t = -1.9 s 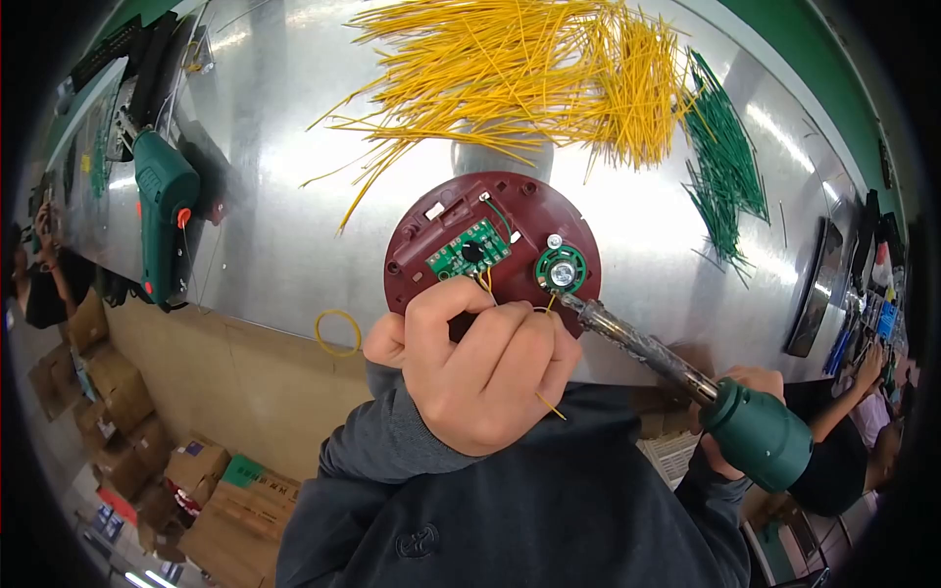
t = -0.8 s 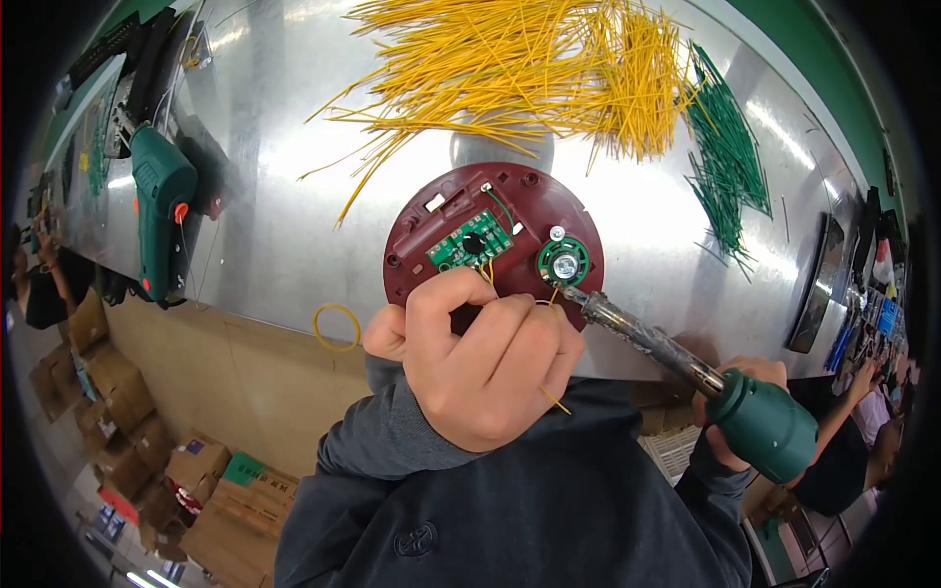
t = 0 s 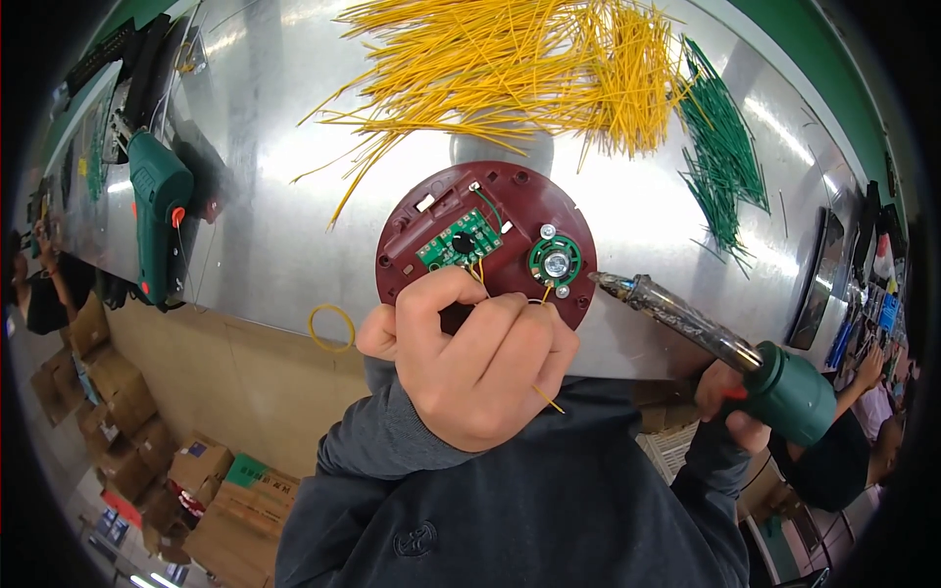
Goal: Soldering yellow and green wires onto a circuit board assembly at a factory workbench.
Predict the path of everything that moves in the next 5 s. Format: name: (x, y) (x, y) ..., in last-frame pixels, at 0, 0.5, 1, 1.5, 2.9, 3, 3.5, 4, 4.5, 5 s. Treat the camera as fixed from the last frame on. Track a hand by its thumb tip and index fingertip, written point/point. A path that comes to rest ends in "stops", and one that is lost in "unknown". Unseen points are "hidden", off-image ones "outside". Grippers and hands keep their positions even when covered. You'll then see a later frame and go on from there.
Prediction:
green soldering gun: (773, 385) (749, 403) (745, 407) (740, 407) (742, 410) (742, 411) (748, 420) (789, 373) (797, 350) (790, 342)
right hand: (742, 387)/(718, 395) (695, 422)/(709, 395) (698, 430)/(705, 398) (697, 416)/(701, 401) (703, 428)/(708, 393) (697, 432)/(710, 399) (717, 424)/(717, 410) (737, 429)/(737, 366) (752, 403)/(745, 352) (749, 399)/(739, 343)

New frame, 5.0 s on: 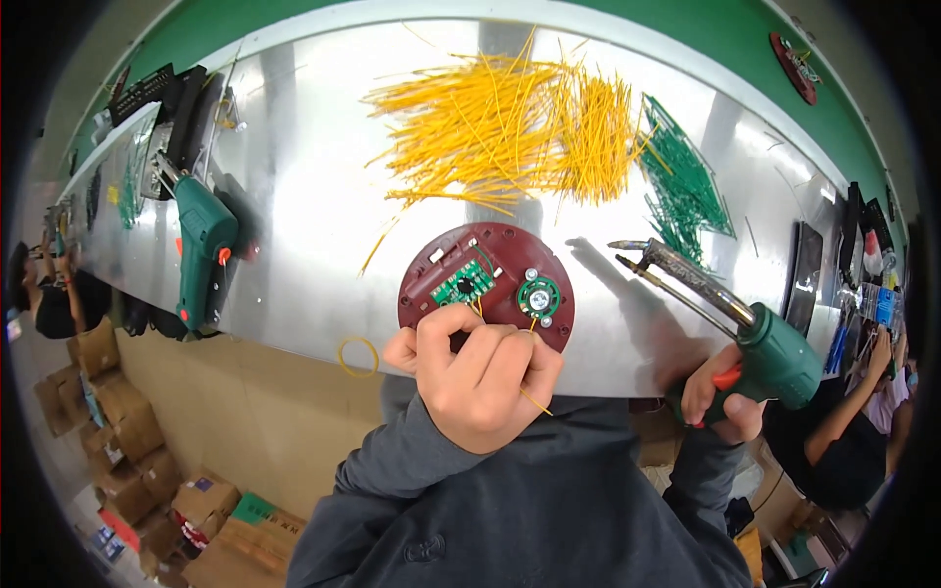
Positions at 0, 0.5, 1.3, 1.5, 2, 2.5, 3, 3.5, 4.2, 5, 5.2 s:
green soldering gun: (767, 350) (768, 339) (773, 345) (754, 393) (722, 424) (713, 429) (713, 430) (728, 428) (726, 419) (792, 354) (787, 346)
maroon disc with circuit board: (487, 297) (488, 298) (488, 299) (478, 291) (478, 284) (481, 287) (482, 286) (483, 285) (481, 285) (478, 299) (533, 298)
thin yellow wire: (532, 326) (535, 323) (527, 343) (520, 332) (511, 316) (516, 314) (516, 313) (517, 313) (517, 314) (497, 338) (496, 332)
left hand: (515, 342)/(526, 348) (524, 339)/(528, 343) (517, 390)/(536, 377) (503, 355)/(509, 345) (496, 330)/(497, 323) (499, 328)/(503, 326) (505, 328)/(503, 323) (506, 327)/(504, 325) (504, 328)/(506, 324) (417, 353)/(381, 279) (437, 320)/(442, 214)
right hand: (733, 406)/(720, 358) (733, 395)/(721, 348) (738, 397)/(723, 349) (720, 432)/(711, 382) (662, 440)/(669, 445) (651, 445)/(658, 447) (658, 444)/(666, 446) (695, 437)/(685, 438) (676, 426)/(665, 433) (757, 400)/(749, 344) (753, 388)/(743, 336)

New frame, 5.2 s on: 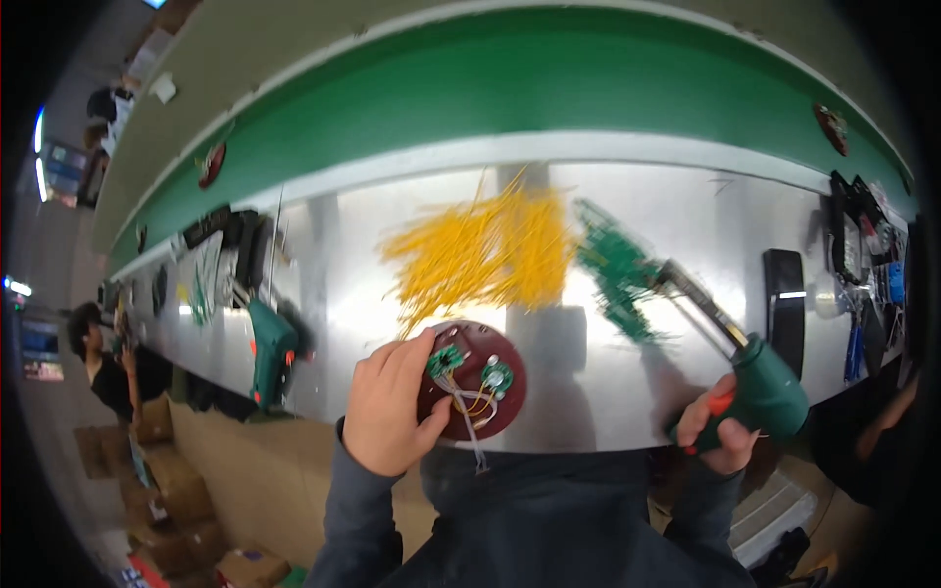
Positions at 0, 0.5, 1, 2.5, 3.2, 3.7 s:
green soldering gun: (762, 378) (752, 371) (772, 367) (784, 366) (788, 356) (789, 366)
maroon disc with circuit board: (470, 381) (406, 225) (640, 37) stops
yellow rubber band: (388, 430) (388, 430) (388, 430) (355, 391) (295, 393) (295, 393)
left hand: (441, 402)/(428, 330) (393, 228)/(379, 128) (348, 429)/(335, 416) (344, 394)/(333, 375) unknown
right hand: (725, 427)/(719, 380) (720, 417)/(708, 374) (747, 403)/(734, 363) (762, 391)/(753, 354) (765, 374)/(755, 344) (764, 382)/(757, 352)

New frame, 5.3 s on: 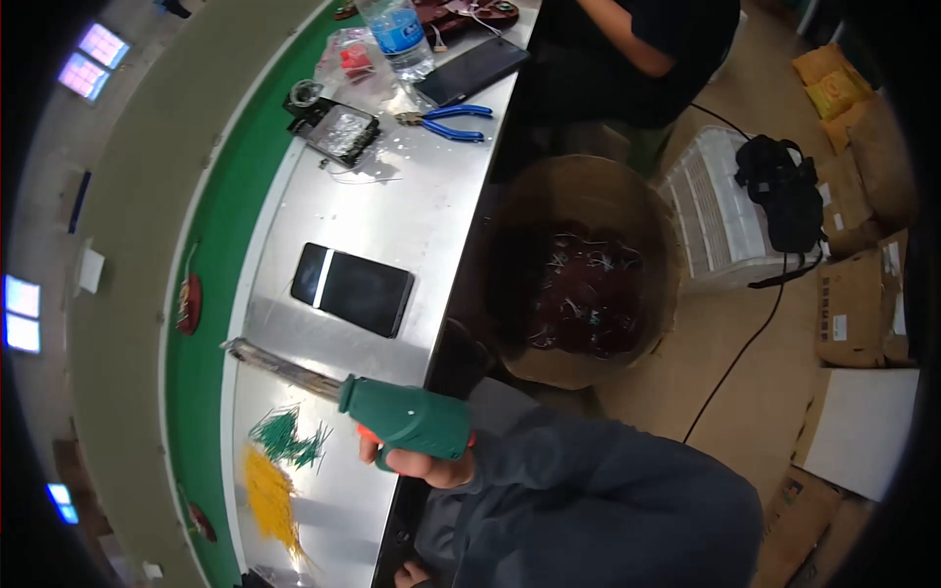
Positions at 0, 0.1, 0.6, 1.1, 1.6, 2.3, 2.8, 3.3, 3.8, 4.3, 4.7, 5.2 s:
green soldering gun: (394, 412) (409, 419) (385, 481) (280, 518) (251, 526) (234, 522) (227, 513) hidden hidden hidden hidden hidden
left hand: (405, 554)/(402, 554) (409, 561)/(403, 555) (434, 492)/(346, 499) (342, 497)/(329, 490) (308, 531)/(303, 524) (303, 533)/(293, 526) (300, 532)/(287, 525) (303, 530)/(285, 524) (303, 530)/(281, 523) (318, 554)/(300, 514) (295, 564)/(285, 513) outside/(257, 566)
right hand: (380, 454)/(365, 442) (402, 466)/(365, 437) (448, 539)/(405, 504) (528, 330)/(528, 318) (515, 348)/(530, 313) (530, 356)/(530, 329) (517, 369)/(512, 339) (518, 347)/(521, 337) (550, 372)/(553, 345) (544, 353)/(539, 344) (518, 342)/(521, 323) (487, 316)/(505, 298)

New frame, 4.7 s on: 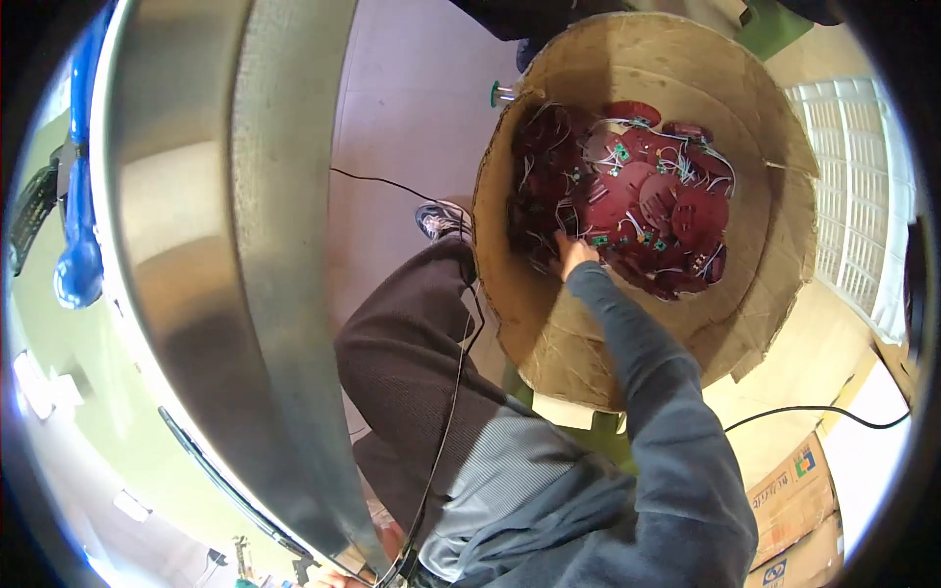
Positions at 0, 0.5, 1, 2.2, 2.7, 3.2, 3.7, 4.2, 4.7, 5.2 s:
green soldering gun: hidden hidden hidden hidden outside outside outside (296, 564) outside (336, 583)
stack of maroon circuit board discs: hidden hidden hidden hidden hidden hidden (581, 274) (627, 368) (239, 528) (240, 525)
left hand: outside/(295, 587) outside/(296, 582) outside/(295, 583) outside outside outside outside (333, 568)/(321, 547) outside/(360, 585) outside
right hand: (553, 261)/(557, 233) (510, 230)/(535, 201) (511, 225)/(532, 201) (521, 233)/(532, 226) (530, 242)/(538, 232) (545, 251)/(543, 241) (573, 273)/(563, 257) (659, 399)/(659, 280) (223, 508)/(208, 464) outside

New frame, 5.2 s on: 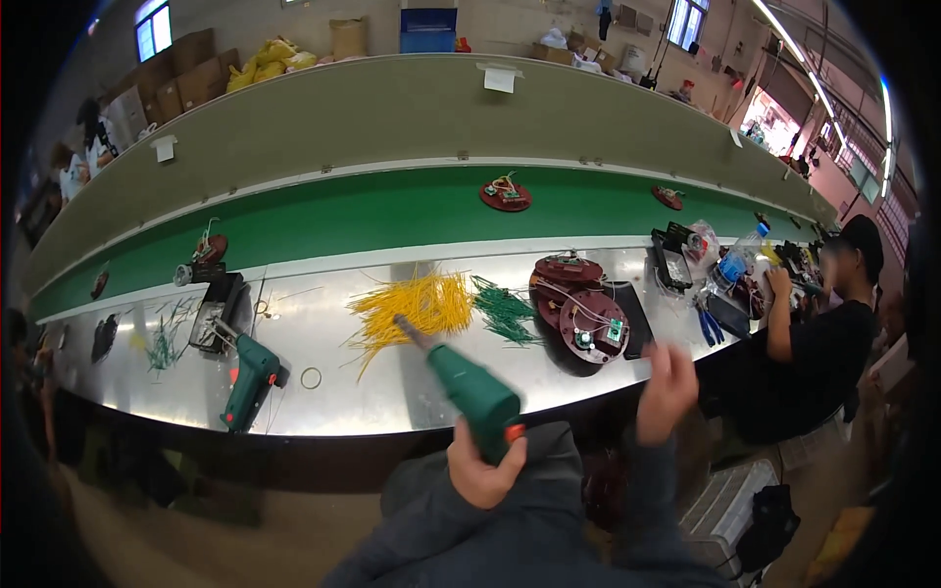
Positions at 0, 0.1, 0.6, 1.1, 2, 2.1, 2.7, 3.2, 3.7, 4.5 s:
green soldering gun: (472, 390) (532, 367) (671, 389) (707, 418) (667, 402) (659, 399) (663, 410) (662, 410) (653, 405) (656, 415)
maroon disc with circuit board: (568, 270) (568, 270) (568, 270) (564, 277) (447, 415) stops
thin yellow wire: hidden hidden hidden hidden hidden hidden (385, 290) (347, 266) (356, 406) (395, 409)
left hand: (519, 442)/(496, 423) (545, 428)/(518, 403) (565, 427)/(573, 377) (577, 278)/(539, 255) (443, 410)/(470, 398) (432, 397)/(462, 382) (375, 287)/(373, 284) (322, 278)/(330, 272) (339, 418)/(337, 408) (398, 407)/(384, 404)
right hand: (648, 356)/(651, 350) (615, 453)/(609, 443) (639, 398)/(641, 369) (683, 415)/(689, 395) (642, 405)/(643, 384) (630, 404)/(632, 380) (634, 417)/(637, 392) (632, 418)/(635, 394) (625, 416)/(628, 387) (627, 428)/(629, 398)

